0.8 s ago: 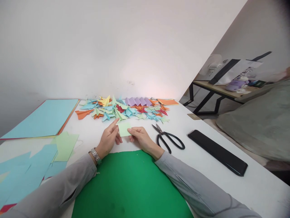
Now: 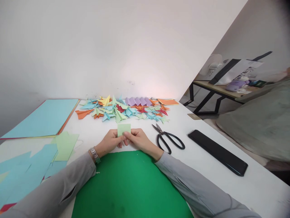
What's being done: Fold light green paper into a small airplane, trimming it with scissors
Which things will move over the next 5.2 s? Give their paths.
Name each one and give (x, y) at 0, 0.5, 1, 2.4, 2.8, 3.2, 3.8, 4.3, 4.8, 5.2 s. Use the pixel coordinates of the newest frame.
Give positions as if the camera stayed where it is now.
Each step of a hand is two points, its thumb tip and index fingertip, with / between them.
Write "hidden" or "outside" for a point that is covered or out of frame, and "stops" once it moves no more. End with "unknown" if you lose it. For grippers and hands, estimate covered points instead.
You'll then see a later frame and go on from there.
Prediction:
left hand: (129, 135)/(126, 143) (130, 136)/(122, 140) (131, 138)/(121, 145) (123, 127)/(123, 139) (124, 127)/(121, 136) (120, 125)/(120, 136) (128, 135)/(123, 141) (123, 127)/(119, 137) (118, 122)/(115, 131) (127, 134)/(119, 116)
right hand: (124, 132)/(127, 143) (124, 134)/(130, 141) (127, 129)/(130, 139) (129, 127)/(128, 137) (123, 133)/(128, 143) (124, 131)/(130, 141) (130, 125)/(131, 138) (130, 124)/(132, 137) (125, 132)/(128, 141) (126, 129)/(129, 138)

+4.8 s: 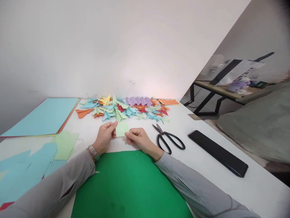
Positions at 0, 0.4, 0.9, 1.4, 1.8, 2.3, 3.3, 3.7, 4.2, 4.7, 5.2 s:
light green folded paper: (122, 129) (124, 125) (125, 126) (126, 127) (126, 126) (126, 127) (120, 125) (129, 132) (122, 127) (123, 123) (122, 123)
left hand: (119, 122)/(115, 130) (128, 134)/(120, 116) (128, 134)/(122, 120) (129, 134)/(123, 123) (129, 133)/(123, 122) (128, 135)/(123, 122) (122, 125)/(120, 126) (127, 131)/(123, 138) (122, 125)/(120, 130) (124, 127)/(123, 132) (122, 126)/(118, 122)
right hand: (125, 132)/(128, 140) (127, 128)/(129, 137) (127, 129)/(130, 139) (133, 123)/(128, 137) (132, 123)/(129, 138) (130, 129)/(130, 131) (125, 132)/(128, 134) (131, 124)/(130, 128) (124, 138)/(122, 132) (126, 128)/(129, 134) (125, 130)/(128, 130)

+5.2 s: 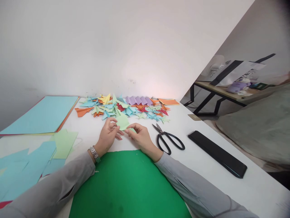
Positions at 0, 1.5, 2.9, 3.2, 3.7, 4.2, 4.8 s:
left hand: (122, 125)/(118, 122) (125, 131)/(123, 131) (124, 127)/(116, 126) (126, 129)/(116, 127) (125, 130)/(115, 126) (124, 130)/(123, 127) (124, 127)/(123, 126)

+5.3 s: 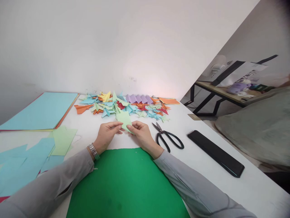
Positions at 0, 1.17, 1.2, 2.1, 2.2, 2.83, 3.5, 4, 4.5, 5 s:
light green folded paper: (124, 121) (124, 122) (124, 122) (123, 123) (123, 123) (123, 125) (122, 124) (121, 125) (121, 124) (118, 121)
left hand: (123, 126)/(123, 124) (125, 125)/(115, 128) (125, 125)/(115, 128) (126, 127)/(125, 133) (127, 127)/(125, 136) (126, 129)/(122, 140) (125, 128)/(123, 138) (126, 128)/(122, 139) (125, 127)/(121, 139) (122, 123)/(120, 136)
right hand: (127, 126)/(128, 127) (127, 126)/(129, 128) (127, 126)/(129, 128) (126, 127)/(129, 129) (126, 128)/(129, 129) (126, 128)/(127, 129) (123, 129)/(128, 134) (123, 132)/(128, 136) (123, 130)/(125, 139) (126, 128)/(127, 136)

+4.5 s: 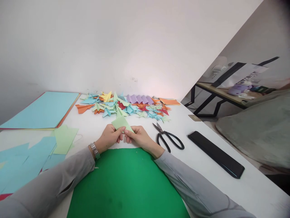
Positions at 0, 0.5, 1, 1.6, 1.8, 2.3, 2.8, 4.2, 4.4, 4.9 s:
left hand: (126, 127)/(122, 139) (123, 123)/(121, 135) (123, 123)/(121, 135) (127, 127)/(123, 138) (130, 130)/(124, 137) (129, 131)/(122, 140) (130, 132)/(122, 138) (127, 126)/(121, 134) (128, 128)/(123, 138) (129, 130)/(121, 134)
right hand: (124, 130)/(126, 138) (127, 128)/(128, 136) (130, 124)/(139, 137) (125, 129)/(128, 137) (126, 128)/(129, 136) (126, 130)/(128, 137) (126, 130)/(129, 138) (125, 131)/(130, 136) (125, 132)/(127, 138) (124, 132)/(132, 139)

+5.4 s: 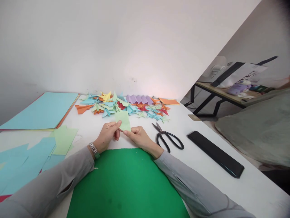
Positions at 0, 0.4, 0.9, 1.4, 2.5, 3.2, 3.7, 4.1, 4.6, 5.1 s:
light green folded paper: (123, 121) (124, 123) (127, 126) (127, 127) (124, 123) (125, 122) (123, 119) (121, 117) (123, 123) (123, 120)
left hand: (122, 121)/(120, 132) (124, 123)/(118, 135) (126, 126)/(120, 134) (123, 121)/(119, 134) (121, 121)/(117, 131) (123, 123)/(118, 131) (120, 121)/(118, 129) (118, 119)/(119, 122) (121, 124)/(119, 117) (125, 126)/(121, 124)
right hand: (123, 131)/(136, 137) (122, 134)/(130, 142) (123, 133)/(127, 140) (126, 127)/(129, 140) (120, 136)/(133, 139) (122, 134)/(127, 141) (122, 132)/(132, 141) (126, 127)/(133, 137) (126, 135)/(121, 126) (127, 126)/(126, 130)

